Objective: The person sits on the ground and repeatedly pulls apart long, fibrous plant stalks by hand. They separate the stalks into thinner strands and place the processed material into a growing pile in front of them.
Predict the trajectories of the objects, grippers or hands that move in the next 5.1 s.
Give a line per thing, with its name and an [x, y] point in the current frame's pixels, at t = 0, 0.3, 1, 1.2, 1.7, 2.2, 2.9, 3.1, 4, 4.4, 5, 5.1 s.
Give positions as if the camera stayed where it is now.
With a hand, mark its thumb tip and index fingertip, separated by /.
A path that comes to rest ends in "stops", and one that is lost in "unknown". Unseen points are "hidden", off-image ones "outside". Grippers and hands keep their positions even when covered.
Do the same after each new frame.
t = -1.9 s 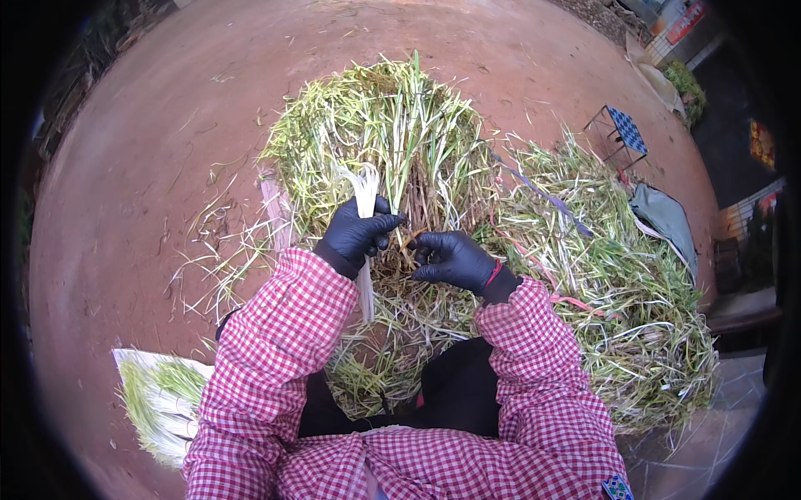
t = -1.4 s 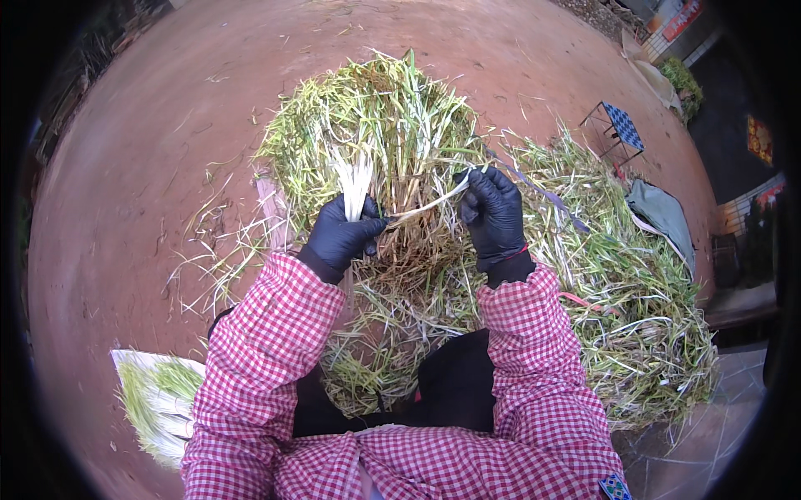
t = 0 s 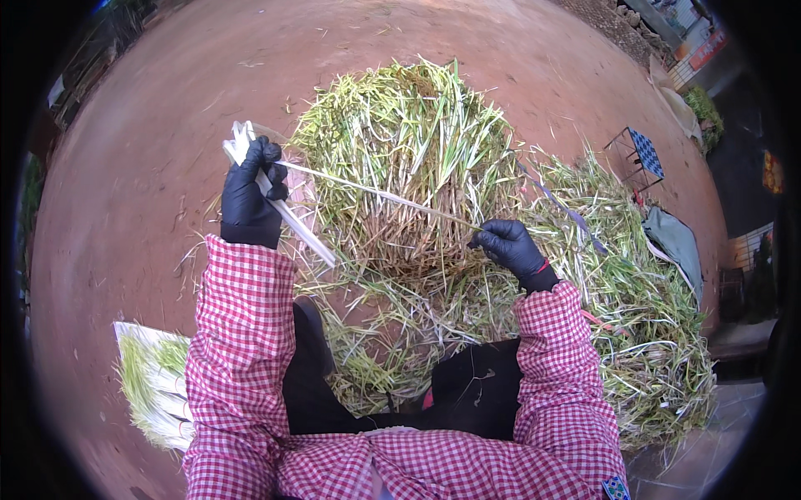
bunch of peeled white stalks: [270, 190] [290, 195] [298, 205] [315, 208] [371, 221] [402, 228] [374, 220] [323, 197] [298, 198] [330, 202] [412, 214] [420, 215]
long leafy stalk: [328, 177] [293, 189] [300, 184] [321, 191] hidden hidden hidden hidden hidden hidden hidden hidden
long leafy stalk: hidden hidden [462, 180] [517, 159] [511, 203] [440, 214] [402, 195] [351, 170] [316, 182] [354, 208] hidden hidden
long leafy stalk: hidden hidden hidden hidden hidden hidden hidden hidden [461, 182] [534, 150] [455, 220] [456, 220]
left hand: [253, 143]/[261, 142] [284, 151]/[294, 151] [287, 153]/[304, 143] [305, 147]/[325, 142] [386, 172]/[401, 163] [435, 201]/[427, 204] [409, 200]/[393, 187] [352, 166]/[343, 162] [292, 149]/[308, 137] [338, 153]/[352, 147] [445, 191]/[439, 182] [458, 204]/[453, 196]
right hand: [482, 239]/[475, 245] [441, 242]/[444, 202] [453, 200]/[459, 196] [521, 170]/[525, 156] [511, 216]/[504, 195] [457, 260]/[454, 238] [462, 260]/[469, 260] [478, 283]/[484, 277] [454, 192]/[458, 199] [518, 165]/[519, 158] [458, 251]/[458, 221] [452, 252]/[448, 225]

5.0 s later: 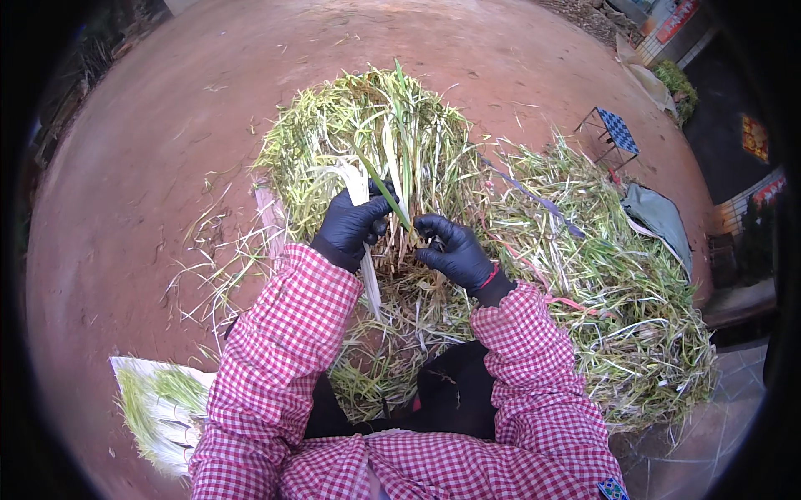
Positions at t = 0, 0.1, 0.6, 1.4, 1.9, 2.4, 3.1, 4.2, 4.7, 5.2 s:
bunch of peeled white stalks: [362, 225] [369, 225] [374, 218] [338, 224] [292, 214] [298, 207] [324, 226] [361, 232] [377, 225] [364, 225]
long leafy stalk: [408, 225] [409, 225] [404, 211] [366, 203] [317, 186] [328, 204] [339, 224] hidden hidden hidden
long leafy stalk: hidden hidden hidden hidden hidden hidden hidden [432, 233] [411, 230] [391, 224]
left hand: [390, 198]/[387, 189] [405, 209]/[402, 201] [401, 201]/[405, 203] [361, 196]/[369, 195] [294, 158]/[313, 162] [268, 155]/[283, 161] [317, 169]/[336, 181] [389, 205]/[388, 198] [408, 229]/[404, 218] [390, 229]/[390, 223]
right hand: [416, 256]/[414, 225] [410, 258]/[404, 230] [418, 227]/[421, 212] [444, 211]/[446, 205] [380, 260]/[370, 260] [426, 268]/[416, 263] [368, 245]/[364, 253] [432, 262]/[423, 227] [396, 247]/[397, 244] [393, 243]/[386, 237]

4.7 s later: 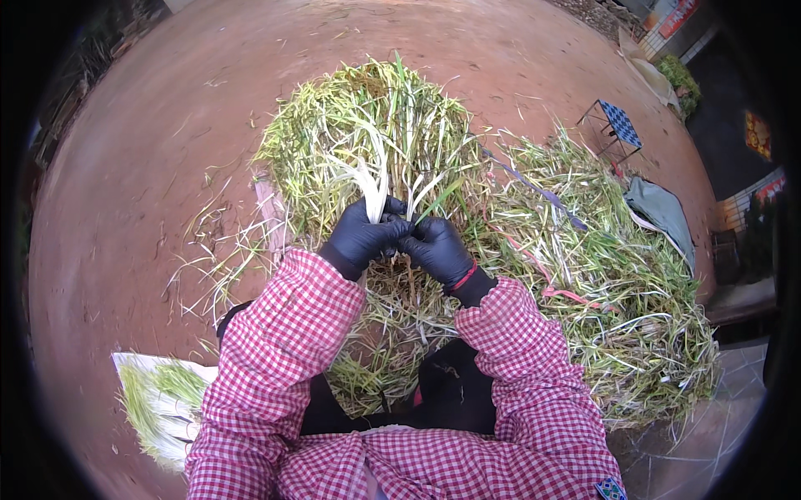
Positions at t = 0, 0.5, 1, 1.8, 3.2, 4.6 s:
bunch of peeled white stalks: [374, 215] [361, 214] [368, 221] [278, 216] [347, 215] [278, 197]
long leafy stalk: [409, 220] [388, 213] [396, 215] [301, 183] hidden hidden
long leafy stalk: hidden hidden hidden hidden [437, 192] [309, 174]
left hand: [406, 218]/[401, 208] [387, 219]/[387, 212] [390, 248]/[393, 233] [278, 166]/[286, 164] [367, 175]/[370, 164] [274, 147]/[283, 147]
right hand: [394, 238]/[395, 234] [391, 233]/[384, 228] [397, 220]/[391, 227] [434, 229]/[435, 196] [443, 212]/[437, 185] [372, 251]/[359, 245]

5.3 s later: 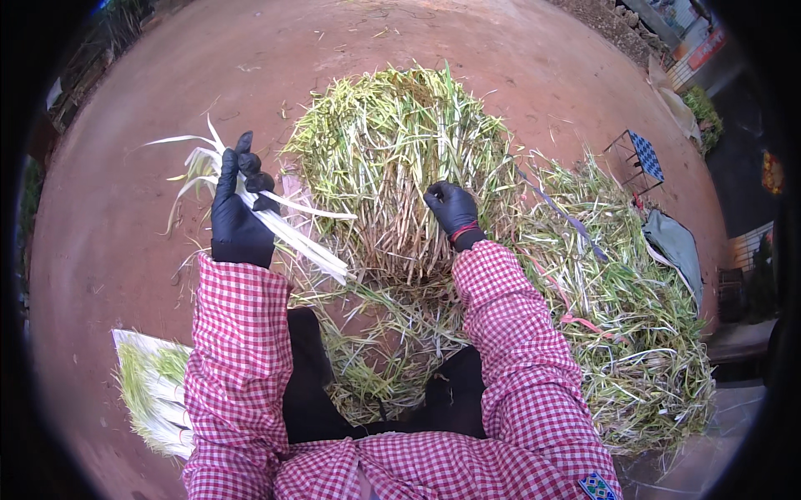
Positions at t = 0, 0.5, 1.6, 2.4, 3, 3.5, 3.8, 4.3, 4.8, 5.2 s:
bunch of peeled white stalks: [257, 207] [326, 221] [382, 222] [329, 224] [308, 216] [364, 237] [258, 195] [312, 201] [358, 221] [403, 238]
long leafy stalk: [278, 199] [347, 228] hidden hidden hidden hidden hidden hidden hidden hidden
long leafy stalk: [441, 182] [495, 185] [423, 220] [366, 198] [356, 177] [378, 221] [284, 173] [339, 186] hidden hidden
long leafy stalk: hidden hidden hidden hidden hidden hidden hidden [489, 157] [505, 239] [445, 246]
left hand: [225, 154]/[246, 138] [336, 176]/[353, 166] [421, 217]/[412, 210] [352, 183]/[345, 173] [322, 169]/[322, 158] [378, 207]/[391, 207] [234, 149]/[242, 137] [306, 158]/[315, 142] [374, 189]/[378, 167] [439, 220]/[427, 214]
right hand: [427, 198]/[433, 181] [486, 195]/[492, 185] [438, 239]/[442, 237] [431, 262]/[430, 253] [406, 253]/[390, 253] [390, 278]/[381, 282] [450, 225]/[444, 223] [485, 163]/[486, 161] [504, 233]/[495, 198] [446, 273]/[439, 247]

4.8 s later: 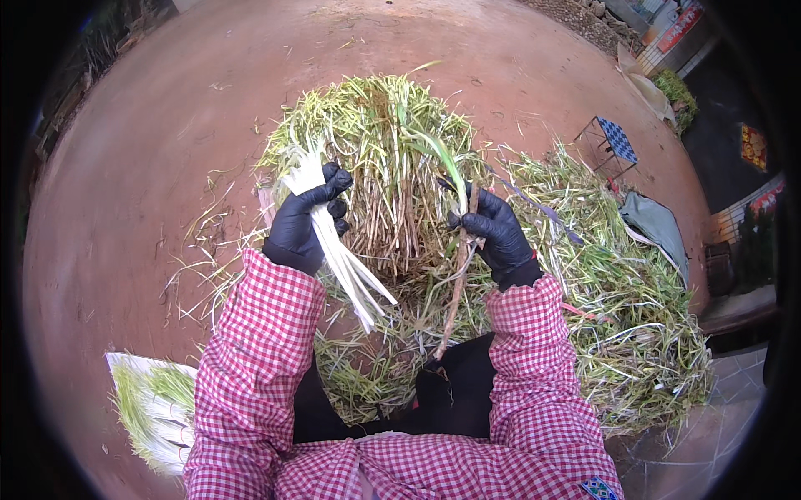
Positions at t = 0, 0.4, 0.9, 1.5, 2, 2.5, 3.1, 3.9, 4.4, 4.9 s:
bunch of peeled white stalks: [322, 219] [365, 232] [386, 232] [280, 210] [308, 211] [387, 231] [385, 242] [358, 244] [279, 216] [288, 226]
long leafy stalk: [464, 225] [407, 237] [414, 226] [320, 181] [339, 196] [409, 197] [426, 208] [388, 228] [328, 207] [310, 215]
left hand: [333, 188]/[337, 168] [397, 212]/[387, 208] [417, 226]/[413, 213] [277, 168]/[275, 159] [324, 174]/[325, 168] [406, 252]/[399, 239] [411, 244]/[410, 239] [373, 222]/[383, 215] [260, 170]/[267, 169] [283, 182]/[295, 174]
right hand: [462, 218]/[452, 188] [411, 263]/[404, 239] [428, 202]/[417, 199] [520, 220]/[534, 208] [379, 262]/[368, 265] [398, 188]/[417, 179] [435, 181]/[444, 156] [417, 245]/[418, 212] [506, 315]/[504, 306] [364, 257]/[357, 253]

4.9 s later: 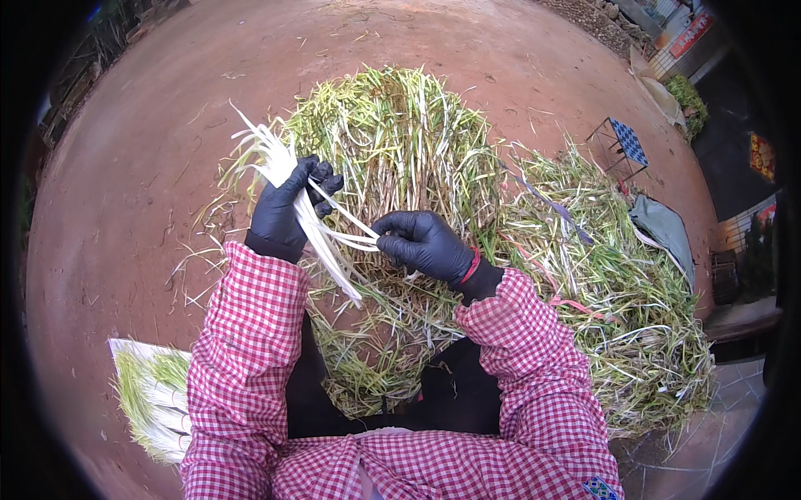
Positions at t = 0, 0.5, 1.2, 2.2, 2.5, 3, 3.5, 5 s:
bunch of peeled white stalks: [304, 210] [354, 233] [292, 222] [374, 214] [358, 212] [292, 203] [331, 220] [343, 221]
long leafy stalk: hidden [435, 174] [467, 188] [401, 221] [401, 202] [334, 186] [356, 226] [372, 214]
left hand: [302, 165]/[314, 159] [363, 209]/[373, 208] [277, 171]/[299, 148] [406, 209]/[399, 205] [384, 185]/[378, 178] [305, 174]/[305, 168] [350, 199]/[353, 197] [355, 198]/[362, 194]
right hand: [381, 244]/[373, 240] [431, 187]/[440, 184] [463, 198]/[454, 184] [419, 267]/[410, 237] [437, 201]/[433, 201] [492, 191]/[504, 160] [386, 247]/[384, 247] [397, 245]/[391, 216]

